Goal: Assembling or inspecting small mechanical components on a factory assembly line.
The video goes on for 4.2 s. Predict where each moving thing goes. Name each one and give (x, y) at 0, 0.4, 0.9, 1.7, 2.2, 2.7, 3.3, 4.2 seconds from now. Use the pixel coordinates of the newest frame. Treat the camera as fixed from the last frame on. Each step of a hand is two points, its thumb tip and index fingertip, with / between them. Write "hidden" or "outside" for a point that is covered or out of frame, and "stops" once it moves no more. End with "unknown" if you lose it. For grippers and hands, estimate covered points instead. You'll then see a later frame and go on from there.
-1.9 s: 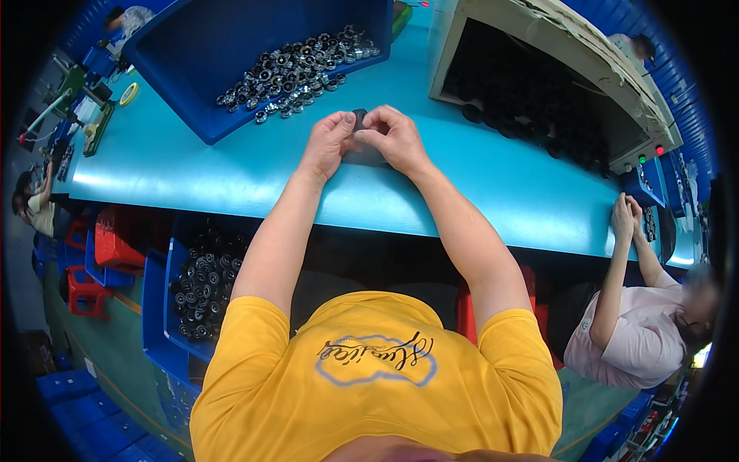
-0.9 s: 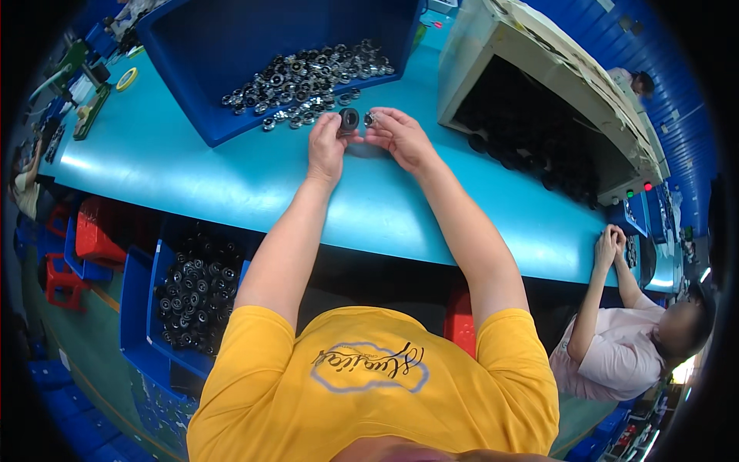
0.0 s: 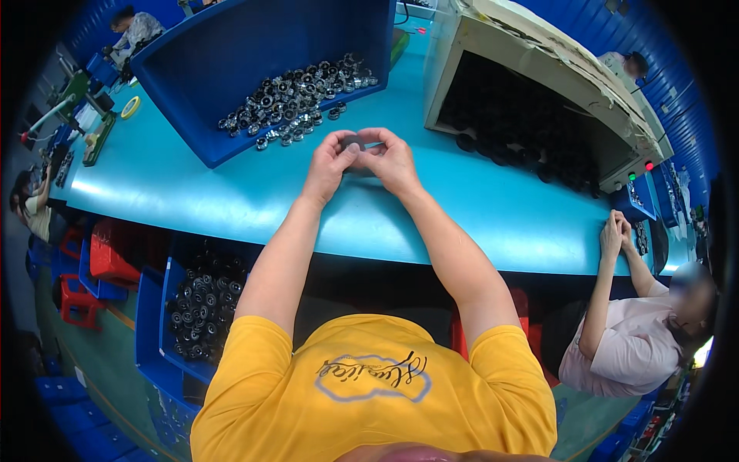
left hand: (354, 145)/(356, 137) (350, 147)/(349, 139) (354, 151)/(357, 135) (356, 162)/(358, 140) (358, 164)/(361, 139) (360, 162)/(360, 137) (363, 165)/(361, 136) (348, 149)/(355, 138)

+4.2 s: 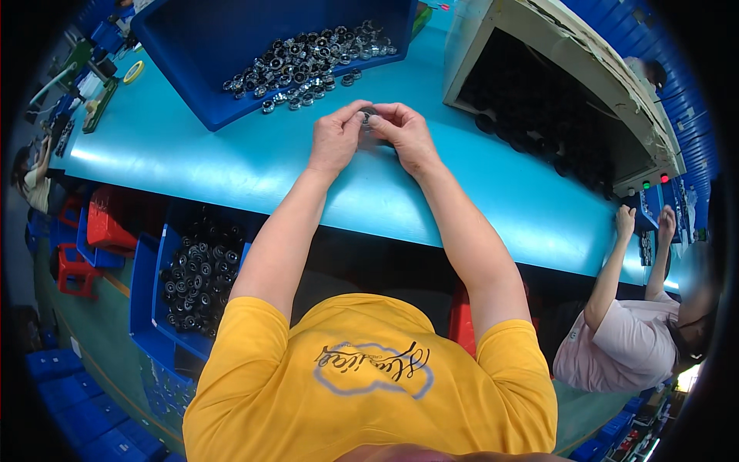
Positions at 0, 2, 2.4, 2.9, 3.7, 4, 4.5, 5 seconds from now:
black rubber tire: (485, 122) (485, 122) (485, 122) (485, 122) (487, 124) (463, 121) (380, 99) (377, 111)
left hand: (362, 117)/(369, 107) (377, 126)/(371, 107) (377, 124)/(376, 108) (359, 108)/(368, 112) (182, 254)/(171, 243) (222, 212)/(218, 195) (375, 114)/(375, 107) (370, 114)/(374, 117)
right hand: (373, 117)/(373, 111) (383, 110)/(374, 110) (387, 105)/(380, 105) (376, 114)/(372, 112) (492, 128)/(492, 123) (461, 128)/(465, 126) (384, 103)/(381, 108) (383, 109)/(380, 115)

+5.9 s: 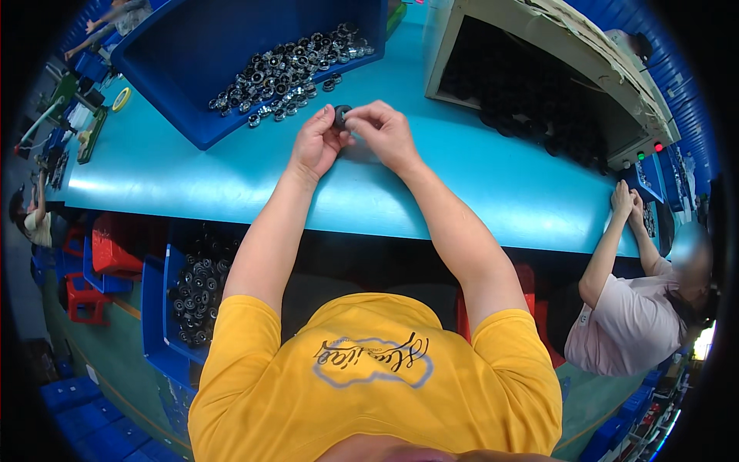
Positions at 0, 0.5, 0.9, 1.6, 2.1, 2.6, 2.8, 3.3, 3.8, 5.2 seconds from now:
black rubber tire: (342, 117) (361, 119) (361, 120) (350, 113) (354, 114) (346, 121) (346, 123) (352, 116) (319, 108) (355, 116)
chrome wheel hub: (329, 84) (329, 84) (329, 84) (329, 84) (329, 84) (329, 84) (329, 84) (329, 84) (329, 85) (365, 116)
left hand: (331, 108)/(343, 115) (353, 121)/(360, 123) (352, 121)/(358, 122) (343, 115)/(352, 116) (342, 115)/(350, 110) (349, 119)/(358, 113) (351, 120)/(359, 114) (341, 114)/(350, 117) (304, 105)/(320, 103) (352, 122)/(355, 106)
right hand: (351, 126)/(352, 118) (368, 117)/(362, 110) (366, 118)/(361, 114) (356, 127)/(359, 116) (360, 119)/(358, 120) (351, 134)/(357, 127) (350, 137)/(357, 129) (356, 129)/(359, 122) (335, 94)/(335, 80) (365, 127)/(366, 102)

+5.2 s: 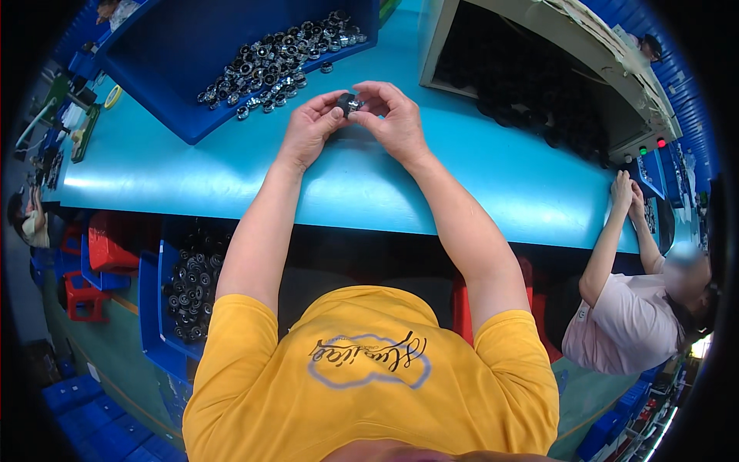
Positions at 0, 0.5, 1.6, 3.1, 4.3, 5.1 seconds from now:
chrome wheel hub: (356, 105) (335, 108) (336, 112) hidden hidden hidden
left hand: (343, 111)/(346, 95) (340, 105)/(345, 98) (339, 108)/(344, 101) (356, 124)/(355, 98) stops
right hand: (356, 116)/(357, 91) (356, 114)/(360, 86) (341, 126)/(346, 102) (348, 109)/(350, 106) stops

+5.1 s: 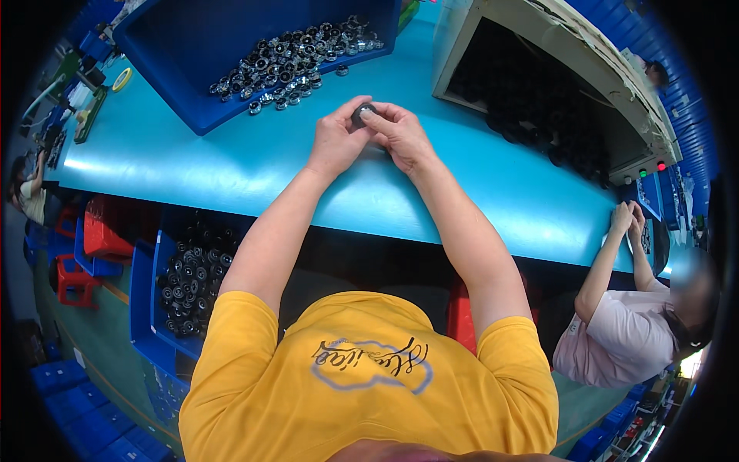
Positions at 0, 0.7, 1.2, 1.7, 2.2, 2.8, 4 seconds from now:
left hand: (369, 131)/(368, 101) (378, 129)/(374, 103) (372, 130)/(370, 106) (371, 132)/(372, 106) (362, 114)/(370, 102) (373, 128)/(369, 104) (369, 122)/(361, 107)

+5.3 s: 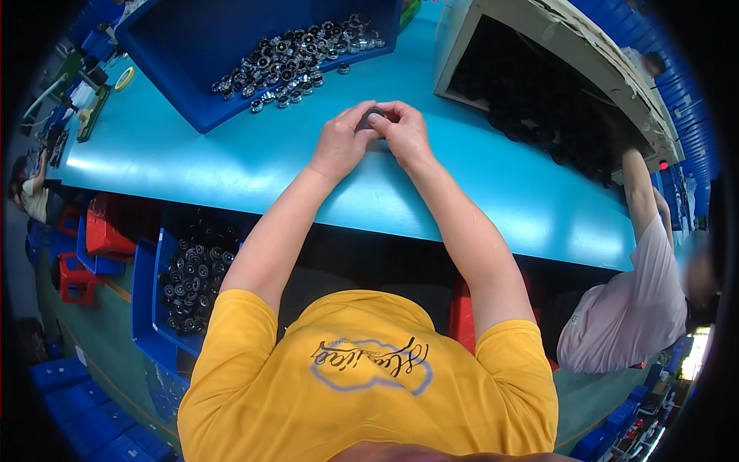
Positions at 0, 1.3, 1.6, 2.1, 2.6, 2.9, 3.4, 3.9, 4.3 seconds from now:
left hand: (372, 131)/(372, 104) (171, 276)/(158, 266) (176, 256)/(163, 244) (357, 183)/(366, 169) (404, 143)/(404, 122) (400, 142)/(404, 132) stops
right hand: (372, 117)/(374, 109) (426, 100)/(428, 95) (508, 122)/(511, 115) (498, 124)/(503, 121) (474, 137)/(486, 130) (497, 132)/(510, 122) (510, 142)/(513, 130) (523, 102)/(526, 89) (554, 116)/(556, 112)

